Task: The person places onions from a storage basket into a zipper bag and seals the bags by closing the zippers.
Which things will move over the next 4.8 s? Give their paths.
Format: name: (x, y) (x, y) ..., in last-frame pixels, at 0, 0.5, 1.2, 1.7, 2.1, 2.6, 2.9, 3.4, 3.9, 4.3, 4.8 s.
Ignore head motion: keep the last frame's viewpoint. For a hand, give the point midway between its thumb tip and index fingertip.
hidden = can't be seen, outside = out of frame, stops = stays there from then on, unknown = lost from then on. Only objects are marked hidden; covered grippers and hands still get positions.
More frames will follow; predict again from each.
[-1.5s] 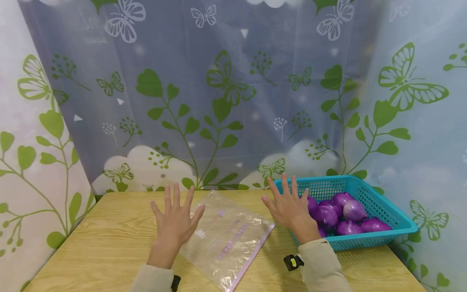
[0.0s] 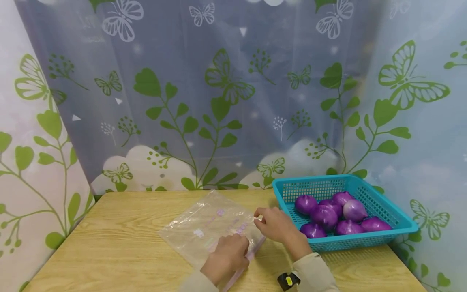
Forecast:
clear zipper bag with pink strip: (215, 230) (206, 226) (200, 229) (198, 230) (199, 233) (199, 232) (203, 229) (205, 229) (210, 212) (210, 208) (213, 216)
left hand: (245, 254) (231, 237) (227, 233) (225, 232) (225, 226) (220, 224) (211, 216) (215, 225) (218, 223) (209, 214) (201, 212)
right hand: (254, 216) (250, 215) (247, 218) (245, 224) (242, 225) (241, 226) (245, 228) (240, 225) (239, 227) (241, 231) (239, 227)

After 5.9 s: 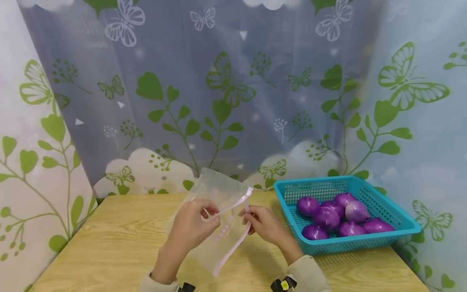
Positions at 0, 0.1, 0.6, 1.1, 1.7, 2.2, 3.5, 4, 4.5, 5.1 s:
clear zipper bag with pink strip: (216, 220) (217, 222) (214, 240) (213, 240) (212, 241) (210, 243) (205, 244) stops
left hand: (220, 213) (221, 213) (226, 205) (223, 205) (224, 205) (221, 206) (224, 214) (222, 210) (220, 209) (219, 205)
right hand: (242, 212) (242, 212) (244, 211) (245, 214) (244, 215) (243, 217) (242, 216) (243, 214) (257, 196) (297, 189)

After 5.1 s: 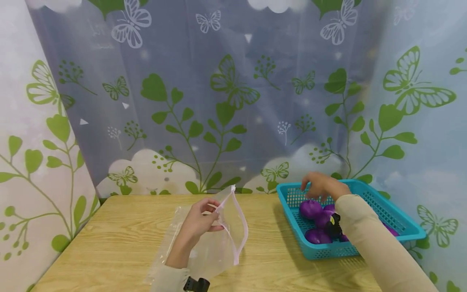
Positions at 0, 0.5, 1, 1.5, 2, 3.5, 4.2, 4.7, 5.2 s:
purple onion: (310, 209) (310, 209) (307, 211) (302, 211) (299, 211) (260, 192) (239, 211) (238, 216) (214, 237)
left hand: (222, 207) (221, 207) (221, 207) (221, 206) (221, 206) (219, 205) (217, 201) stops
right hand: (300, 192) (304, 196) (302, 201) (297, 204) (292, 205) (256, 188) (236, 209) (235, 209) (238, 206)

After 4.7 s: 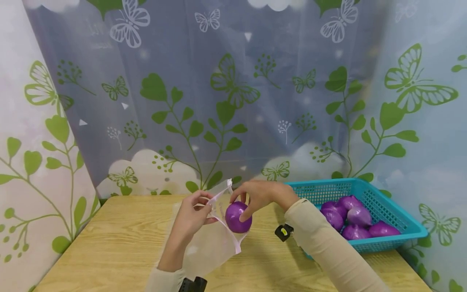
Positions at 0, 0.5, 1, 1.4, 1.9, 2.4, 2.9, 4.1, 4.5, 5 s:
purple onion: (239, 217) (214, 240) stops
purple onion: (333, 219) (333, 219) (333, 219) (333, 219) (333, 219) (333, 219) (333, 219) (324, 216) (318, 201) (304, 196)
right hand: (236, 209) (238, 206) (252, 199) (270, 192) (287, 193) (302, 195) (317, 204) (315, 206) (310, 191) (298, 186)

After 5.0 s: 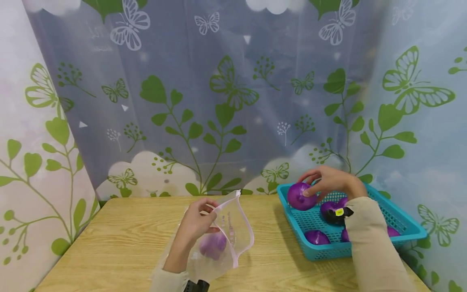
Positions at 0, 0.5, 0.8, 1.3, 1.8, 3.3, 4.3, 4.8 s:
purple onion: (301, 196) (281, 198) (273, 199) (261, 203) (249, 208) (234, 213) (232, 229) (232, 228)
right hand: (297, 187) (278, 189) (271, 189) (258, 194) (246, 199) (231, 206) (232, 206) (237, 215)

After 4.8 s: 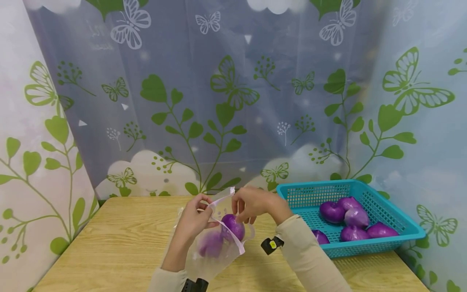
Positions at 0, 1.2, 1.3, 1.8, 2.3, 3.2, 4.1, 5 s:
purple onion: (232, 228) (217, 235) stops
purple onion: (320, 237) (320, 237) (320, 237) (320, 237) (320, 237) (315, 238) (315, 239) (309, 222)
right hand: (237, 215) (230, 223) (232, 219) (264, 204) (300, 214) (304, 230) (305, 232) (299, 214)

